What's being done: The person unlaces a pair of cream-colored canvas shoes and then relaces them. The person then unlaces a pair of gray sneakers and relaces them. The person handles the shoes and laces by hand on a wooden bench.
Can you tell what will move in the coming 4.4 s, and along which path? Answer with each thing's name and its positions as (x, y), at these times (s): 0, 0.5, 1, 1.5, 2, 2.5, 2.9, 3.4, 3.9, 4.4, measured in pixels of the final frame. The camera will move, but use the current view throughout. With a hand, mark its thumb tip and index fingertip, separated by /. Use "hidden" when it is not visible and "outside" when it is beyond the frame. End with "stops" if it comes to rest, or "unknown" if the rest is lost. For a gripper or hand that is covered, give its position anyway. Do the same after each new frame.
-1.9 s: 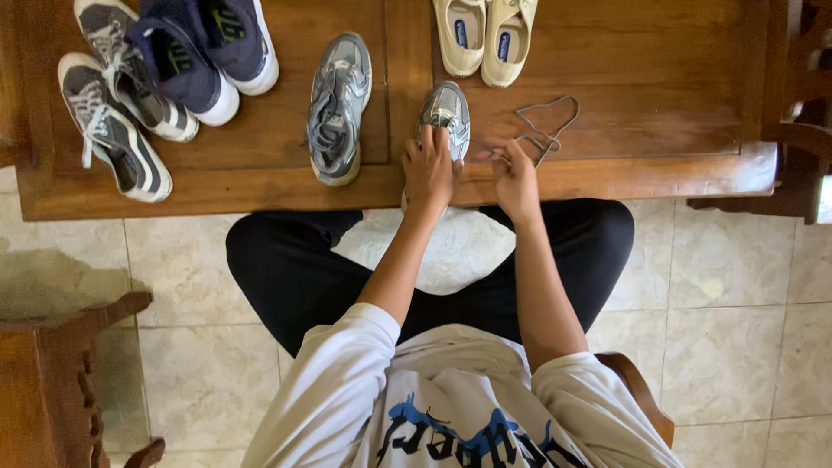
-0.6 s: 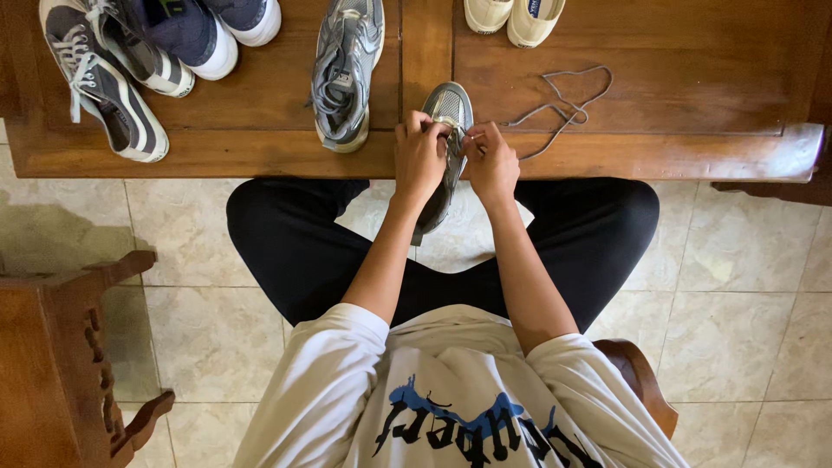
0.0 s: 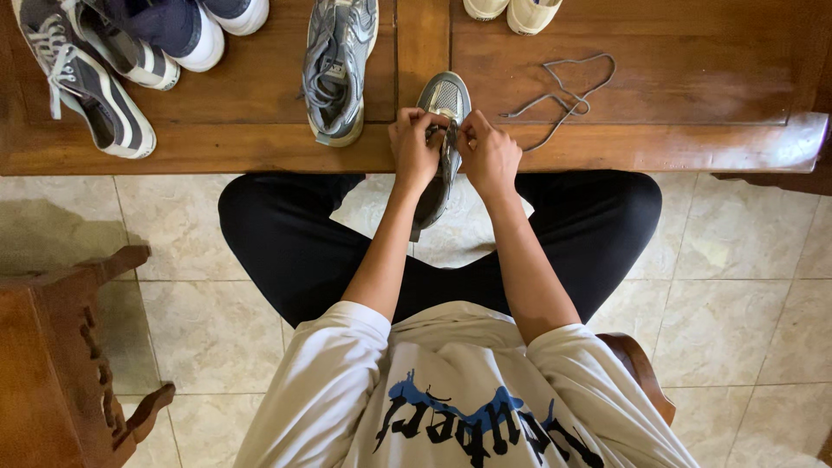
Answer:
gray sneaker: (441, 149) (440, 148) (439, 146) (443, 144) (437, 147) (438, 142) (434, 142) (434, 143) (438, 147) (449, 130)
gray shoelace: (564, 101) (563, 101) (560, 100) (564, 98) (564, 100) (550, 102) (541, 103) (544, 103) (552, 102) (558, 101)
left hand: (442, 136)/(444, 123) (443, 134)/(444, 123) (439, 136)/(441, 121) (424, 110)/(422, 108) (433, 142)/(421, 116) (435, 140)/(418, 112) (414, 126)/(416, 110) (423, 120)/(418, 111) (415, 94)/(414, 94) (417, 123)/(392, 121)
right hand: (460, 131)/(468, 129) (461, 133)/(461, 124) (451, 131)/(460, 125) (452, 127)/(454, 100) (447, 106)/(450, 103) (484, 73)/(478, 68) (438, 117)/(443, 116) (432, 115)/(437, 108) (436, 136)/(452, 101) (469, 133)/(483, 110)

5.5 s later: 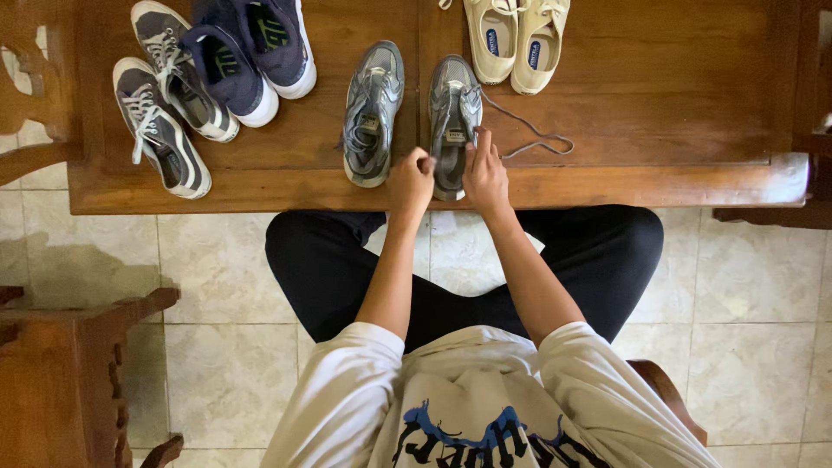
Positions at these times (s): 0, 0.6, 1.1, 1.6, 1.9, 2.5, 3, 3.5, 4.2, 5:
gray shoelace: (517, 122) (499, 118) (492, 122) (500, 131) (494, 138) (490, 254) (482, 276) (480, 235) (447, 136) (458, 119)
left hand: (434, 154)/(427, 154) (435, 182)/(432, 190) (402, 195)/(416, 191) (412, 229)/(421, 225) (439, 249)/(434, 250) (461, 325)/(473, 296) (478, 337)/(473, 345) (484, 297)/(475, 293) (440, 176)/(430, 152) (445, 135)/(433, 110)
right hand: (470, 147)/(478, 130) (494, 177)/(504, 146) (510, 171)/(508, 160) (515, 181)/(515, 169) (498, 172)/(503, 169) (509, 281)/(511, 272) (488, 315)/(502, 314) (480, 282)/(494, 283) (477, 176)/(490, 158) (471, 126)/(480, 123)

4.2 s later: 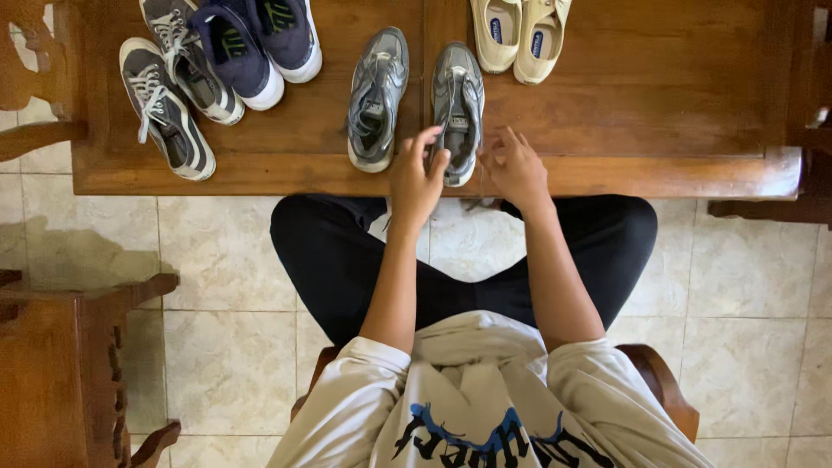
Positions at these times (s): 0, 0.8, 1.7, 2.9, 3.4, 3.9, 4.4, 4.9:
gray shoelace: (455, 110) (462, 103) (479, 94) (476, 176) (466, 151) (465, 132) (472, 141) (494, 204)
left hand: (448, 150)/(438, 127) (451, 115)/(440, 90) (444, 110)/(446, 106) (451, 250)/(447, 246) (431, 159)/(409, 139) (436, 127)/(426, 124) (447, 155)/(456, 157) (479, 216)/(483, 199)
right hand: (482, 153)/(495, 136) (476, 110)/(484, 108) (491, 112)/(491, 127) (480, 224)/(484, 232) (500, 176)/(505, 150) (487, 143)/(489, 124) (495, 146)/(491, 139) (509, 226)/(518, 213)

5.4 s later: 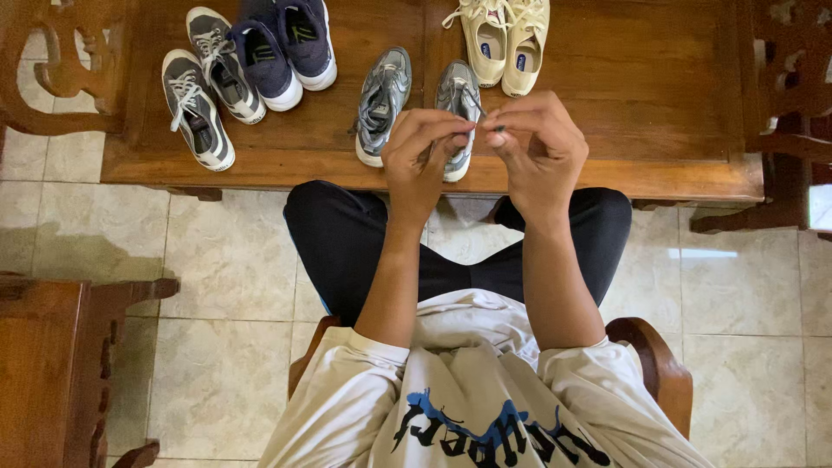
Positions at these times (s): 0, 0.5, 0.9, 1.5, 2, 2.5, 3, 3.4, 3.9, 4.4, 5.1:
gray shoelace: (471, 112) (467, 103) (454, 89) (455, 112) (451, 108) (439, 111) (437, 107) (468, 103) (482, 118) (499, 153) (497, 118)
left hand: (469, 136)/(468, 124) (476, 131)/(479, 118) (434, 99)/(441, 90) (440, 119)/(430, 113) (439, 111)/(433, 113) (425, 113)/(425, 119) (410, 141)/(409, 147) (371, 135)/(374, 117) (475, 160)/(478, 152) (517, 172)/(502, 151) (495, 135)/(479, 122)
right hand: (477, 135)/(491, 122) (474, 144)/(489, 131) (495, 92)/(497, 92) (458, 140)/(471, 107) (456, 134)/(467, 110) (457, 140)/(465, 114) (481, 145)/(478, 144) (511, 124)/(492, 123) (531, 141)/(547, 133) (513, 167)/(529, 163) (523, 127)/(540, 122)

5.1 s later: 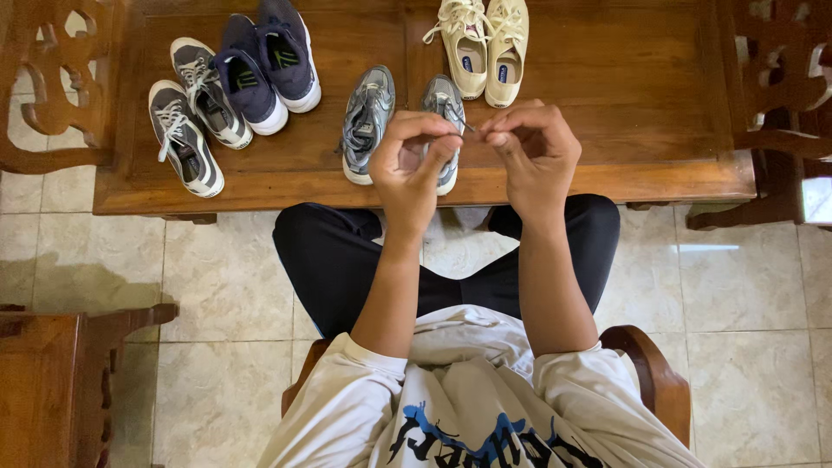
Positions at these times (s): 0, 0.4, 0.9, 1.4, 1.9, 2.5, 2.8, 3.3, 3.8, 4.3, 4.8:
gray sneaker: (443, 127) (443, 127) (439, 150) (439, 148) (439, 146) (433, 126) (440, 142) (441, 149) (446, 144) (441, 150) (441, 150)
gray shoelace: (460, 122) (452, 132) (438, 125) (442, 127) (453, 122) (446, 124) (451, 124) (458, 144) (457, 139) (489, 112) (456, 127)
left hand: (459, 138)/(443, 127) (414, 120)/(414, 113) (427, 136)/(421, 128) (433, 144)/(428, 129) (433, 144)/(431, 132) (395, 110)/(380, 95) (441, 153)/(432, 128) (431, 158)/(428, 142) (444, 165)/(441, 142) (476, 185)/(474, 190) (447, 172)/(439, 167)
right hand: (486, 130)/(503, 124) (471, 131)/(473, 126) (450, 136)/(459, 139) (463, 140)/(457, 147) (471, 133)/(467, 147) (497, 168)/(490, 152) (501, 161)/(495, 142) (492, 215)/(504, 204) (492, 176)/(491, 182) (553, 134)/(558, 128) (447, 186)/(443, 157)

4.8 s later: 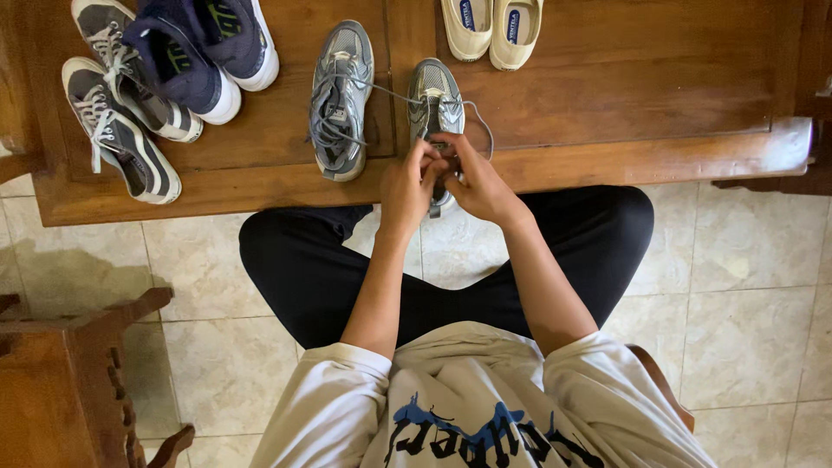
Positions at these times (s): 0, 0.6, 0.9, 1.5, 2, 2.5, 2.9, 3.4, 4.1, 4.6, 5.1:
gray sneaker: (435, 130) (437, 137) (439, 142) (444, 155) (444, 157) (441, 157) (444, 157) (449, 157) (449, 154) (445, 155) (440, 157)
gray shoelace: (458, 103) (448, 108) (448, 113) (424, 125) (424, 124) (426, 125) (426, 131) (411, 148) (420, 122) stops
left hand: (445, 158)/(435, 152) (437, 140)/(420, 124) (421, 138)/(419, 127) (422, 149)/(426, 132) (421, 137)/(423, 132) (406, 129)/(407, 130) (418, 146)/(409, 143) (331, 157)/(342, 158) (409, 135)/(416, 146) (404, 140)/(398, 125) (432, 140)/(428, 132)
right hand: (446, 178)/(440, 138) (462, 142)/(460, 135) (461, 142)/(464, 136) (441, 141)/(444, 135) (439, 141)/(451, 125) (453, 146)/(451, 123) (462, 144)/(459, 124) (468, 141)/(471, 119) (458, 140)/(472, 123) (459, 138)/(464, 118) (450, 137)/(449, 131)

